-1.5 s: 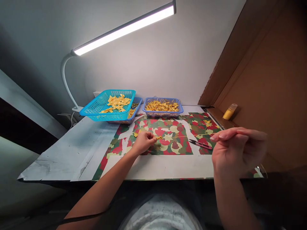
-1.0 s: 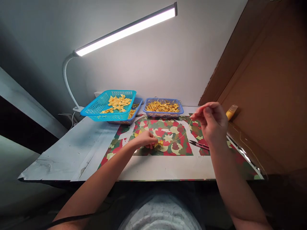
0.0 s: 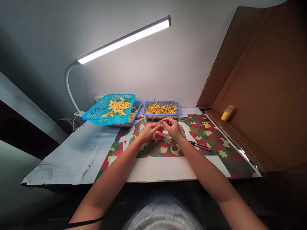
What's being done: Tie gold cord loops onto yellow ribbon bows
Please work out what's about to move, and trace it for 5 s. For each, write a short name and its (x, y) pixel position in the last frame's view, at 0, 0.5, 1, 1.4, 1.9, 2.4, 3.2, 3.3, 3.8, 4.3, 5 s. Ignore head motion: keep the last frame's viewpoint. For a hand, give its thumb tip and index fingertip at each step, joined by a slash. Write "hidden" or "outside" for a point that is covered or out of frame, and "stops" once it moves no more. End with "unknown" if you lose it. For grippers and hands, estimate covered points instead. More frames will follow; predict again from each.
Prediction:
left hand: (162, 126)/(163, 129) (154, 122)/(155, 127) (156, 123)/(157, 127) (157, 124)/(158, 127) (156, 123)/(158, 127) (156, 122)/(156, 127) (155, 128)/(154, 132) (156, 129)/(155, 133) (156, 124)/(156, 126) (157, 128)/(157, 128) (150, 129)/(153, 129)
right hand: (161, 121)/(161, 122) (164, 123)/(163, 124) (161, 127)/(157, 126) (161, 126)/(157, 123) (160, 128)/(156, 129) (157, 131)/(153, 128) (156, 128)/(151, 132) (156, 129)/(153, 133) (158, 129)/(156, 129) (158, 129)/(157, 129) (161, 123)/(160, 124)

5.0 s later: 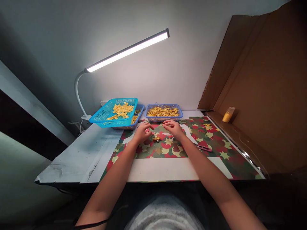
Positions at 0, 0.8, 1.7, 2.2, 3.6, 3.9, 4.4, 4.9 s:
thin sewing thread with needle: (158, 127) hidden (160, 129) (159, 126) (152, 130) (152, 129) (151, 129) (152, 127)
left hand: (152, 131)/(155, 131) (159, 128)/(159, 130) (159, 128)/(159, 131) (159, 128)/(158, 129) (153, 122)/(152, 124) (152, 122)/(151, 123) (149, 119)/(149, 121) (150, 116)/(150, 119)
right hand: (163, 125)/(162, 126) (157, 125)/(153, 125) (162, 130)/(162, 131) (161, 127)/(160, 127) (156, 135)/(157, 139) stops

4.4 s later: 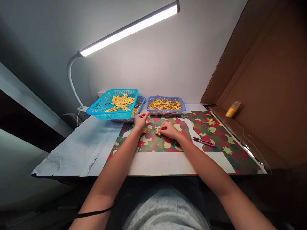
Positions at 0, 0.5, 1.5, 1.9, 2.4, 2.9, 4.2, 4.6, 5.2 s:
thin sewing thread with needle: (152, 122) (153, 120) (156, 119) (157, 119) (155, 117) (152, 115) (151, 119) stops
left hand: (150, 112)/(150, 114) (152, 109)/(151, 112) (158, 106)/(156, 109) (160, 106)/(158, 108) (157, 104)/(156, 107) (154, 100)/(152, 103) (157, 132)/(157, 133) (156, 131)/(152, 136) (155, 130)/(150, 135)

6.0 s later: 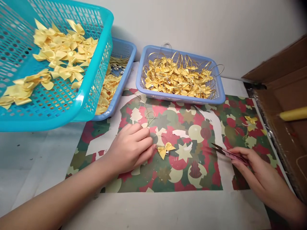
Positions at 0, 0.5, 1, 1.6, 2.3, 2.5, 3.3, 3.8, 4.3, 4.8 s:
yellow ribbon bow with gold loop and bell: (166, 149) (166, 149) (166, 149) (166, 149) (174, 151) (177, 134) (171, 126) (171, 129) (173, 133) (173, 133)
pink thread snips: (230, 155) (177, 147) (174, 147) (187, 128) (210, 138) hidden hidden hidden hidden hidden
left hand: (153, 142)/(145, 151) (154, 143)/(145, 151) (155, 143)/(146, 151) (146, 138)/(143, 142) (159, 154)/(148, 159) (183, 156)/(167, 155) (167, 129)/(166, 137) (168, 131)/(169, 139) (170, 132)/(168, 143) (171, 130)/(170, 144)
right hand: (232, 158)/(227, 151) (182, 147)/(190, 154) (179, 145)/(189, 154) (180, 139)/(185, 139) (170, 133)/(177, 145) (184, 123)/(181, 132) (176, 133)/(176, 129) (178, 130)/(178, 137) (179, 133)/(186, 144) (181, 136)/(187, 143)

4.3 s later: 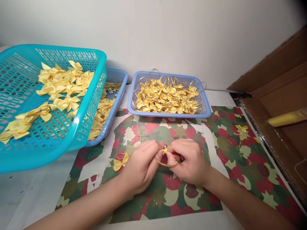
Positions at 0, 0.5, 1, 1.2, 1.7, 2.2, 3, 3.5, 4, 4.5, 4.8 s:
yellow ribbon bow with gold loop and bell: (165, 151) (165, 151) (164, 153) (165, 154) (163, 144) (161, 142) (164, 146) (164, 146) (164, 146) (164, 148) (164, 150)
pink thread snips: hidden hidden hidden hidden (182, 142) (179, 140) (174, 146) (174, 145) (174, 146) (187, 139) (177, 146)
right hand: (170, 152)/(176, 163) (172, 155)/(177, 162) (171, 150)/(176, 161) (172, 143)/(182, 157) (180, 145)/(186, 145) (178, 143)/(177, 143) (175, 147)/(175, 149) (176, 148)/(176, 147) (175, 147)/(175, 149) (170, 146)/(171, 139) (164, 147)/(169, 151)

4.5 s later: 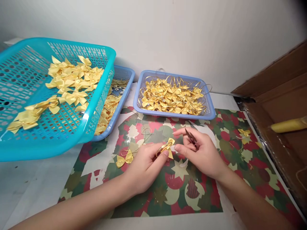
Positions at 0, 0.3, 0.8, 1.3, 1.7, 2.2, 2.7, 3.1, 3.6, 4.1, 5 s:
yellow ribbon bow with gold loop and bell: (168, 147) (169, 149) (168, 150) (165, 141) (165, 141) (164, 141) (164, 141) (164, 140) (169, 147) (178, 149) (167, 148)
pink thread snips: (191, 139) (181, 145) (181, 142) (177, 145) (174, 146) (172, 146) (170, 146) (189, 144) (209, 154) (181, 169) (182, 149)
left hand: (169, 150)/(166, 165) (169, 148)/(166, 164) (167, 150)/(166, 164) (165, 144)/(162, 163) (164, 143)/(162, 163) (164, 143)/(161, 162) (164, 143)/(162, 161) (163, 143)/(161, 161) (168, 152)/(168, 163) (185, 170)/(178, 169) (175, 155)/(176, 164)
right hand: (174, 145)/(175, 138) (169, 146)/(173, 150) (167, 144)/(171, 150) (179, 150)/(176, 142) (177, 149)/(173, 141) (174, 149)/(172, 142) (174, 149)/(171, 144) (188, 146)/(185, 139) (189, 162)/(191, 144) (178, 158)/(172, 164) (183, 155)/(177, 154)

